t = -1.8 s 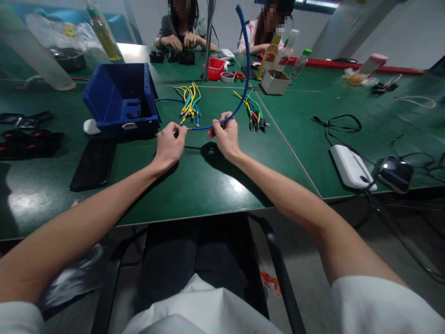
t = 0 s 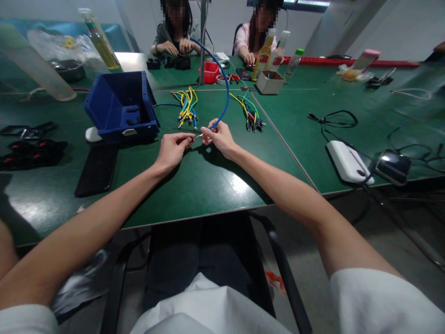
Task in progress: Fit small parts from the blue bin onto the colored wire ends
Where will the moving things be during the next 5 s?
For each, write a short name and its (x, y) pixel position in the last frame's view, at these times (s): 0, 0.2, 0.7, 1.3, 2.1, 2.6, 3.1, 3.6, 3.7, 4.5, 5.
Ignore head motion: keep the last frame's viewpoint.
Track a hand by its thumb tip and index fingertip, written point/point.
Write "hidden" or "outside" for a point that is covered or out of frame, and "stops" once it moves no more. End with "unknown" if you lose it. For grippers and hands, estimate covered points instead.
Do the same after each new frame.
blue wire with metal terminal: (228, 91) (227, 96) (228, 84) (227, 84) (234, 81) (237, 75) (236, 75) (233, 78) (233, 74) (240, 84) (240, 97)
right hand: (197, 125)/(210, 127) (197, 126)/(210, 127) (196, 128)/(209, 128) (196, 127)/(210, 127) (200, 123)/(211, 126) (199, 123)/(211, 127) (198, 125)/(209, 128) (196, 127)/(208, 128) (195, 128)/(208, 129) (191, 132)/(202, 134) (191, 135)/(200, 137)

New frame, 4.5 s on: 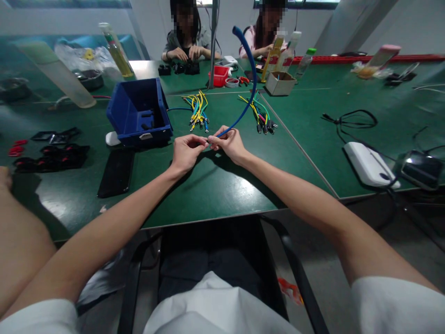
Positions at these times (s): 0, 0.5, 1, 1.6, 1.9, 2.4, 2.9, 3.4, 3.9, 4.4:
blue wire with metal terminal: (254, 88) (254, 100) (248, 121) (259, 128) (257, 135) (260, 136) (260, 137) (259, 137) (265, 126) (265, 131)

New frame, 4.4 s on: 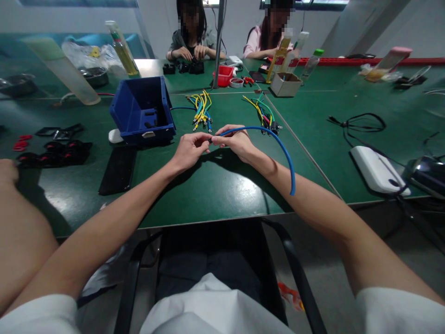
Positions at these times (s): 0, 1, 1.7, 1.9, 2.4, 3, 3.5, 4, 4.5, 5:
blue wire with metal terminal: (270, 133) (271, 128) (269, 130) (265, 132) (265, 112) (241, 65) (225, 66) (238, 64) (241, 67) (258, 80)
small black insulating sleeve: (211, 139) (211, 142) (210, 140) (210, 140) (211, 136) (216, 139) (218, 139) (232, 131) hidden hidden
left hand: (211, 144)/(216, 142) (210, 145)/(209, 155) (210, 144)/(203, 154) (210, 143)/(203, 153) (213, 139)/(206, 151) (217, 143)/(213, 153) (219, 144)/(215, 155) (179, 124)/(178, 118) (171, 124)/(166, 128) (174, 125)/(166, 129)
right hand: (210, 139)/(215, 136) (211, 140)/(216, 138) (209, 138)/(217, 138) (209, 137)/(216, 137) (209, 131)/(215, 133) (215, 127)/(220, 113) (217, 127)/(220, 110) (231, 118)/(237, 101) (244, 117)/(249, 103) (255, 116)/(261, 105)

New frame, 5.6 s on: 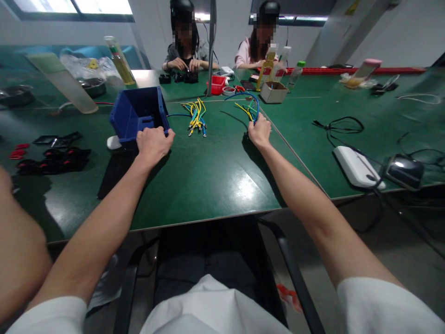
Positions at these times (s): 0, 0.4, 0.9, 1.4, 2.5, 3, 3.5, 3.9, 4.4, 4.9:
blue wire with metal terminal: (251, 95) (251, 100) (252, 101) (252, 102) (245, 108) (249, 109) stops
left hand: (171, 131)/(163, 136) (171, 130)/(163, 136) (171, 131)/(163, 136) (171, 131)/(163, 137) (172, 131)/(164, 135) (163, 131)/(161, 129) (155, 128)/(162, 120) (182, 134)/(181, 128) (200, 149)/(197, 141) (199, 149)/(197, 147)
right hand: (252, 124)/(256, 117) (253, 125)/(255, 121) (255, 122)/(257, 121) (258, 121)/(260, 122) (251, 122)/(251, 122) (225, 131)/(227, 128) (199, 135)/(204, 136) (192, 111)/(201, 117) (195, 114)/(199, 117) (203, 110)/(203, 112)

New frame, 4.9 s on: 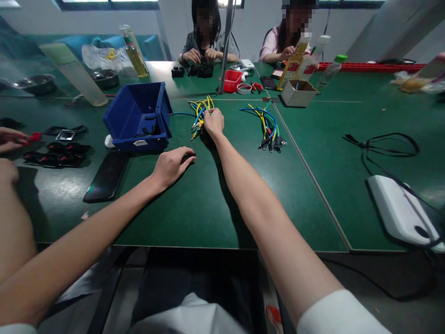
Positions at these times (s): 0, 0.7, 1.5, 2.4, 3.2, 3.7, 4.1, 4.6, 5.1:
yellow wire with metal terminal: hidden (208, 111) (226, 122) (229, 124) (232, 136) (230, 128) (229, 134) stops
left hand: (194, 159)/(193, 155) (187, 157)/(191, 156) (185, 159)/(193, 158) (194, 154)/(200, 153) (189, 150)/(195, 150) (196, 156)/(201, 151) (197, 158)/(200, 156) stops
right hand: (207, 111)/(209, 112) (207, 107)/(208, 113) (209, 139)/(214, 137) (208, 141)/(217, 138) (213, 144)/(224, 144) (205, 150)/(219, 145) (201, 152)/(217, 148) stops

